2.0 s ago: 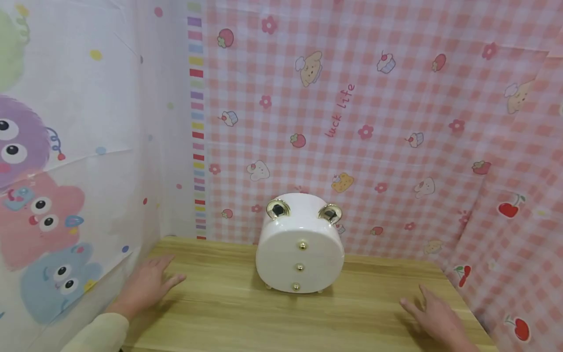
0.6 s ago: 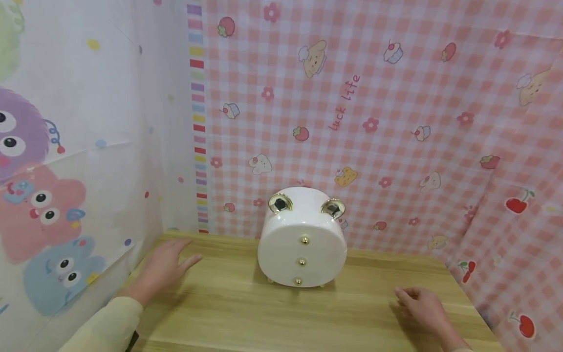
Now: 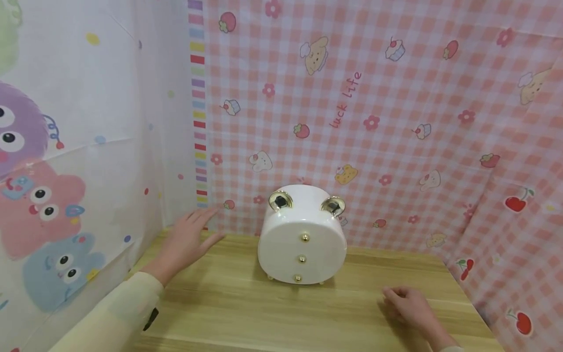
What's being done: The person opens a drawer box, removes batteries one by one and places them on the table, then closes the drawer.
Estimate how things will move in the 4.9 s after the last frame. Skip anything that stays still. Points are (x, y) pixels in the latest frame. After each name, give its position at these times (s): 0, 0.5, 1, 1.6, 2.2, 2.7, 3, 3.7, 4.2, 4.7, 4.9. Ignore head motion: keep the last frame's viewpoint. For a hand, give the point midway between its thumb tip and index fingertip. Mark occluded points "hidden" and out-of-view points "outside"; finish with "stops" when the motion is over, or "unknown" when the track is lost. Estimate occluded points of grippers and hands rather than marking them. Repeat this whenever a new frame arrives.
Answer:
left hand: (224, 219) (248, 210) (268, 202) (288, 198) stops
right hand: (378, 285) (369, 286) (363, 288) (352, 289) (336, 288) (315, 281) (303, 264) (297, 238) stops

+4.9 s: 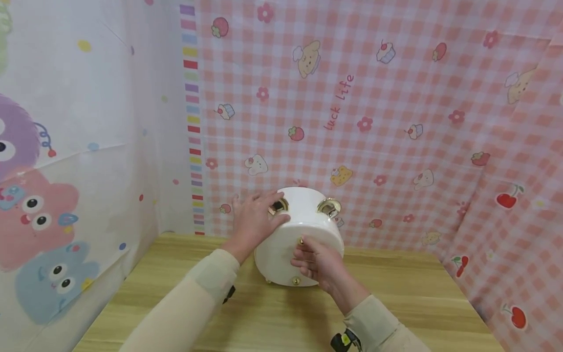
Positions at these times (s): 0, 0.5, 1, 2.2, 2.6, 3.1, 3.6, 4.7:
white drawer with gold knob: (301, 237) (301, 237) (301, 238) (302, 242) (302, 244) (302, 245) (302, 247) (302, 251)
right hand: (297, 238) (297, 240) (298, 242) (299, 249) (299, 252) (299, 255) (299, 258) (299, 264)

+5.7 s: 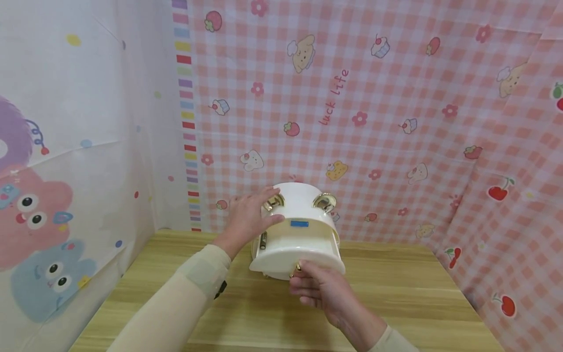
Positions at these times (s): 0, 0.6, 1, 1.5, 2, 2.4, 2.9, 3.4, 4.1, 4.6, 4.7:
right hand: (295, 264) (295, 267) (296, 270) (297, 272) (297, 273) (302, 274) (335, 271) (345, 254) (323, 242) (298, 238) (294, 238)

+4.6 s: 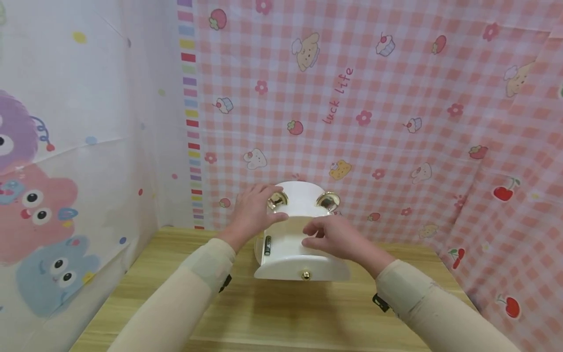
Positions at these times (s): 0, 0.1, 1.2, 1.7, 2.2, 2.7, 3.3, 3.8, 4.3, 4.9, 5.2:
dark green battery: (267, 245) (267, 245) (267, 245) (267, 245) (271, 246) (288, 242) (313, 232) (338, 224) (359, 223) (375, 232) (376, 241)
right hand: (301, 237) (297, 236) (271, 245) (267, 248) (269, 247) (286, 244) (310, 233) (333, 224) (353, 223) (367, 233) (368, 241)

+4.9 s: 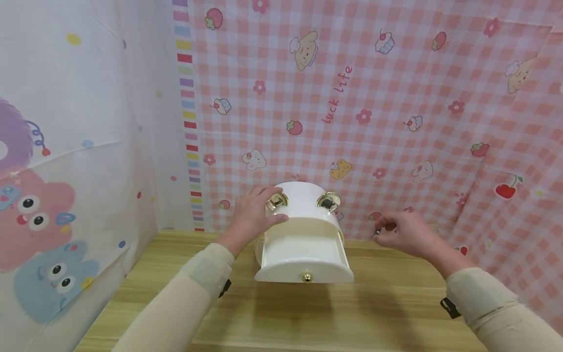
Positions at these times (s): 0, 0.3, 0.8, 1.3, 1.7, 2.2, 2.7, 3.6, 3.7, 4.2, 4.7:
dark green battery: (376, 233) (377, 241) (376, 263) (368, 277) (362, 282) (357, 283) stops
right hand: (368, 233) (369, 242) (368, 263) (363, 276) (357, 278) (352, 277) (353, 281) stops

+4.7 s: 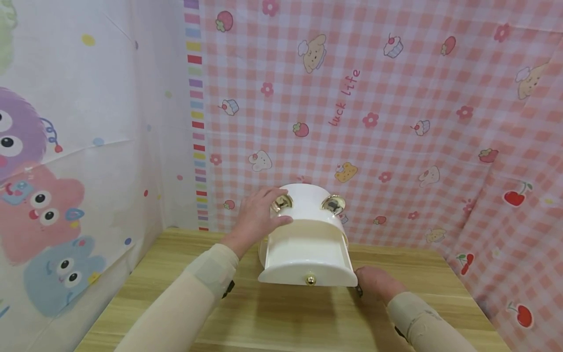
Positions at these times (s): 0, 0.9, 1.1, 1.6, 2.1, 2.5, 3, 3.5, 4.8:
right hand: (358, 287) (364, 262) (367, 258) (357, 237) (327, 238) (318, 246) (321, 257) (326, 258) (308, 255)

